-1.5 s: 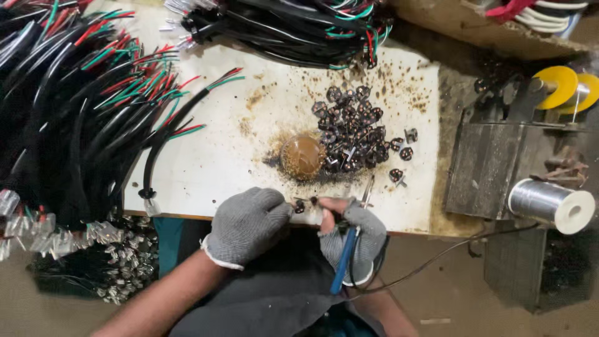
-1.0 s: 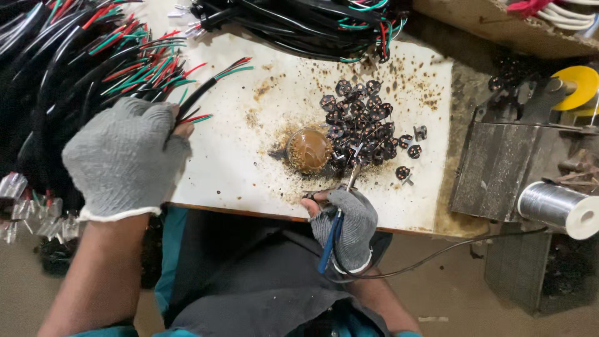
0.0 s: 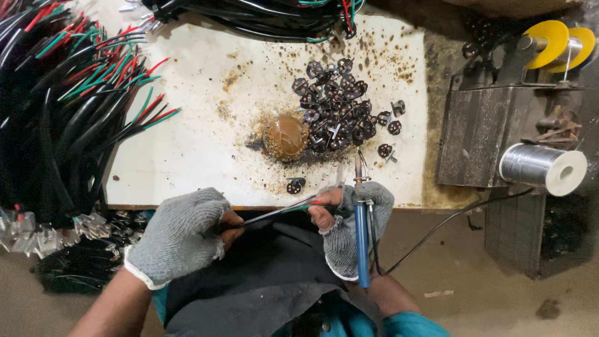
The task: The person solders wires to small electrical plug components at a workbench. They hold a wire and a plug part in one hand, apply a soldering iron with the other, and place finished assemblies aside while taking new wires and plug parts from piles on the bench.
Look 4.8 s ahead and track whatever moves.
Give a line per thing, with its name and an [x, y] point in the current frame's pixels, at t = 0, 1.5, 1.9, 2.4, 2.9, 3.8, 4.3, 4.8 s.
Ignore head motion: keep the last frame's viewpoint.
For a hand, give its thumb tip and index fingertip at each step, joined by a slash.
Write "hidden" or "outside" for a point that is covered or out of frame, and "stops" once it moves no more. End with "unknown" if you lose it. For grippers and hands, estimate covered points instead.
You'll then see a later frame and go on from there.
blue-handled soldering iron: [361, 220] [358, 206] [358, 209] [356, 171] [347, 162] [347, 203] [345, 203] [334, 205]
black cable with red and green wires: [248, 222] [294, 194] [296, 198] [263, 128] [274, 117] [293, 168] [296, 166] [297, 162]
round black plug part: [294, 186] [294, 186] [294, 186] [294, 186] [312, 149] [300, 159] stops
left hand: [234, 235]/[232, 225] [301, 200]/[297, 190] [297, 206]/[296, 195] [278, 128]/[266, 123] [292, 111]/[272, 107] [291, 170]/[287, 158] [293, 167]/[288, 155] [292, 157]/[286, 148]
right hand: [316, 209]/[344, 197] [319, 196]/[338, 188] [311, 195]/[317, 195] [323, 148]/[331, 152] [313, 151]/[327, 139] [324, 194]/[328, 183] [328, 190]/[326, 178] [321, 196]/[318, 184]

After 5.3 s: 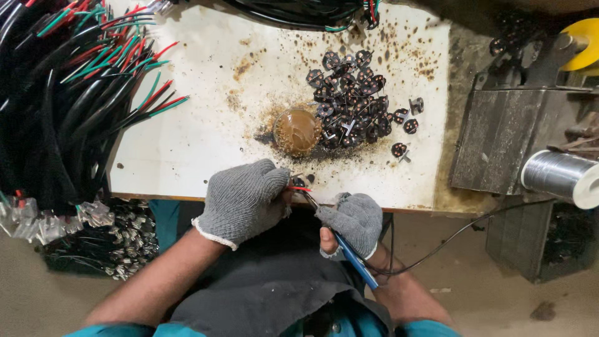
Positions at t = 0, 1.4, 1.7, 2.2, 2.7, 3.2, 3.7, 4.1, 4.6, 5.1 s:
blue-handled soldering iron: [340, 239] [347, 232] [355, 197] [327, 201] [329, 197] [344, 196] [344, 206] [357, 212] [359, 169] [356, 189]
black cable with red and green wires: [291, 189] [289, 199] [296, 185] [292, 176] [288, 179] [291, 188] [285, 199] [251, 164] [256, 114] [249, 128]
round black plug part: [297, 183] [297, 183] [297, 183] [297, 183] [297, 183] [298, 171] [288, 161] [254, 129] [262, 92] [255, 103]
left hand: [288, 195]/[278, 189] [284, 203]/[278, 195] [289, 189]/[282, 184] [283, 185]/[277, 176] [280, 186]/[277, 175] [281, 190]/[280, 189] [287, 208]/[284, 200] [274, 165]/[253, 169] [272, 120]/[261, 118] [269, 135]/[260, 131]
right hand: [322, 227]/[319, 212] [320, 231]/[334, 217] [334, 180]/[347, 166] [304, 182]/[312, 180] [297, 182]/[321, 176] [299, 188]/[316, 185] [299, 199]/[313, 191] [320, 192]/[352, 190] [323, 150]/[339, 148] [321, 169]/[339, 168]

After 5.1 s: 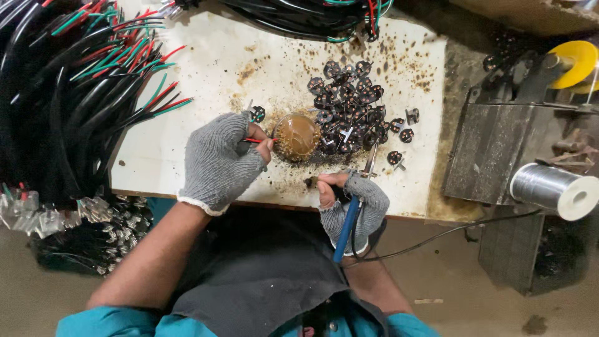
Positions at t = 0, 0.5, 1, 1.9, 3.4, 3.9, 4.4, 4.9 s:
blue-handled soldering iron: [355, 204] [342, 237] [336, 252] [320, 219] [321, 231] [320, 235] [323, 239] [313, 239]
black cable with red and green wires: [251, 140] [235, 209] [275, 239] [277, 194] [274, 179] [274, 182] stops
round black plug part: [256, 114] [255, 166] [301, 211] [287, 194] [285, 185] stops
left hand: [270, 148]/[262, 144] [253, 221]/[248, 217] [279, 261]/[272, 252] [273, 211]/[273, 199] [275, 188]/[273, 176] [273, 192]/[271, 181] [273, 192]/[268, 183] [272, 192]/[265, 184]
right hand: [321, 184]/[338, 183] [307, 212]/[317, 207] [296, 233]/[308, 231] [288, 203]/[295, 194] [302, 218]/[300, 207] [305, 219]/[302, 208] [307, 228]/[305, 216] [293, 228]/[292, 218]

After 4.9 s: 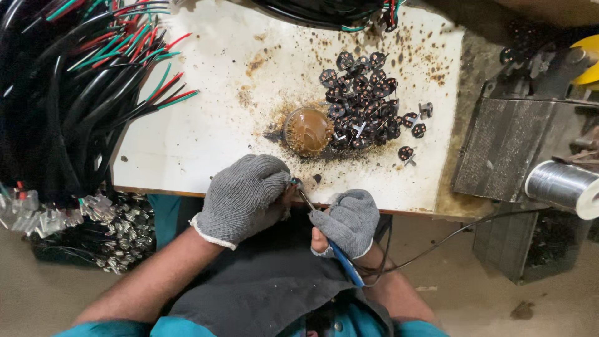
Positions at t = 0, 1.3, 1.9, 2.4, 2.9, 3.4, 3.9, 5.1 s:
blue-handled soldering iron: [331, 239] [354, 230] [345, 215] [339, 213] [345, 216] [322, 219] [323, 218] [313, 215]
left hand: [290, 191]/[283, 183] [290, 200]/[284, 194] [284, 195]/[276, 192] [284, 195]/[277, 187] [283, 196]/[275, 187] [284, 193]/[277, 184] [283, 195]/[278, 184] [279, 198]/[277, 183]
right hand: [311, 227]/[310, 217] [330, 243]/[321, 214] [317, 201]/[335, 190] [308, 198]/[308, 190] [316, 199]/[313, 191] [312, 200]/[295, 180] [307, 199]/[312, 194] [303, 190]/[290, 169]

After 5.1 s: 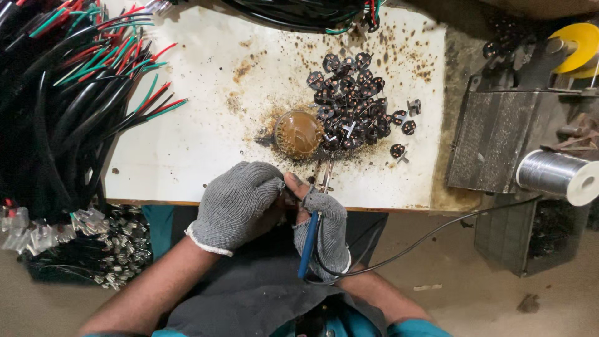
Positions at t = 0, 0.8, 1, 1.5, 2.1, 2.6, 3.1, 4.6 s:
blue-handled soldering iron: [314, 220] [354, 226] [333, 220] [371, 218] [462, 192] [370, 225] [390, 225] [341, 196]
black cable with red and green wires: hidden [284, 192] [285, 190] [239, 206] hidden hidden hidden hidden
round black plug part: hidden [291, 191] [289, 190] [278, 203] hidden hidden hidden hidden
round black plug part: [397, 151] [397, 151] [397, 151] [397, 151] [414, 159] [313, 204] hidden [306, 185]
left hand: [279, 205]/[276, 189] [282, 199]/[275, 192] [281, 199]/[275, 190] [245, 216]/[245, 193] [408, 195]/[442, 150] [320, 223]/[313, 208] [290, 219]/[304, 202] [224, 182]/[220, 167]
right hand: [303, 195]/[289, 175] [329, 210]/[323, 189] [314, 204]/[304, 185] [345, 196]/[350, 179] [420, 169]/[464, 167] [330, 206]/[336, 206] [350, 204]/[362, 196] [300, 191]/[322, 186]

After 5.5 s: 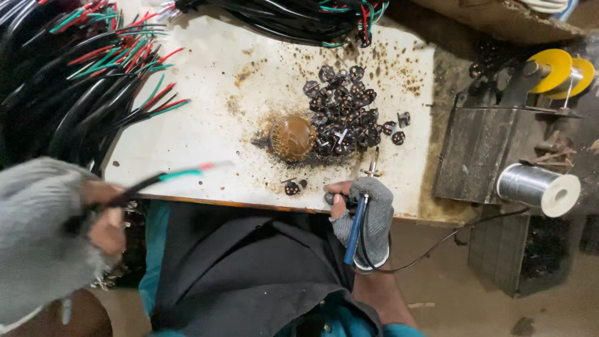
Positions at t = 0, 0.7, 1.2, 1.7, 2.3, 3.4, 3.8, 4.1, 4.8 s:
blue-handled soldering iron: [362, 208] [346, 236] [347, 241] [353, 224] [342, 228] [326, 203] [317, 212] [333, 223] [326, 237]
black cable with red and green wires: [122, 198] [275, 231] [291, 216] [274, 216] [278, 217] [248, 133] [232, 176] [267, 197] [277, 193]
left hand: [130, 208]/[120, 184] [273, 244]/[274, 222] [275, 227]/[282, 217] [282, 224]/[280, 218] [280, 228]/[276, 221] [273, 136]/[256, 132] [260, 178]/[251, 175] [266, 207]/[266, 197] [275, 201]/[271, 188]
right hand: [338, 195]/[355, 185] [303, 226]/[307, 223] [301, 226]/[307, 223] [306, 221]/[312, 212] [297, 221]/[301, 217] [294, 186]/[309, 181] [284, 198]/[301, 193] [310, 232]/[318, 209] [307, 227]/[306, 212]

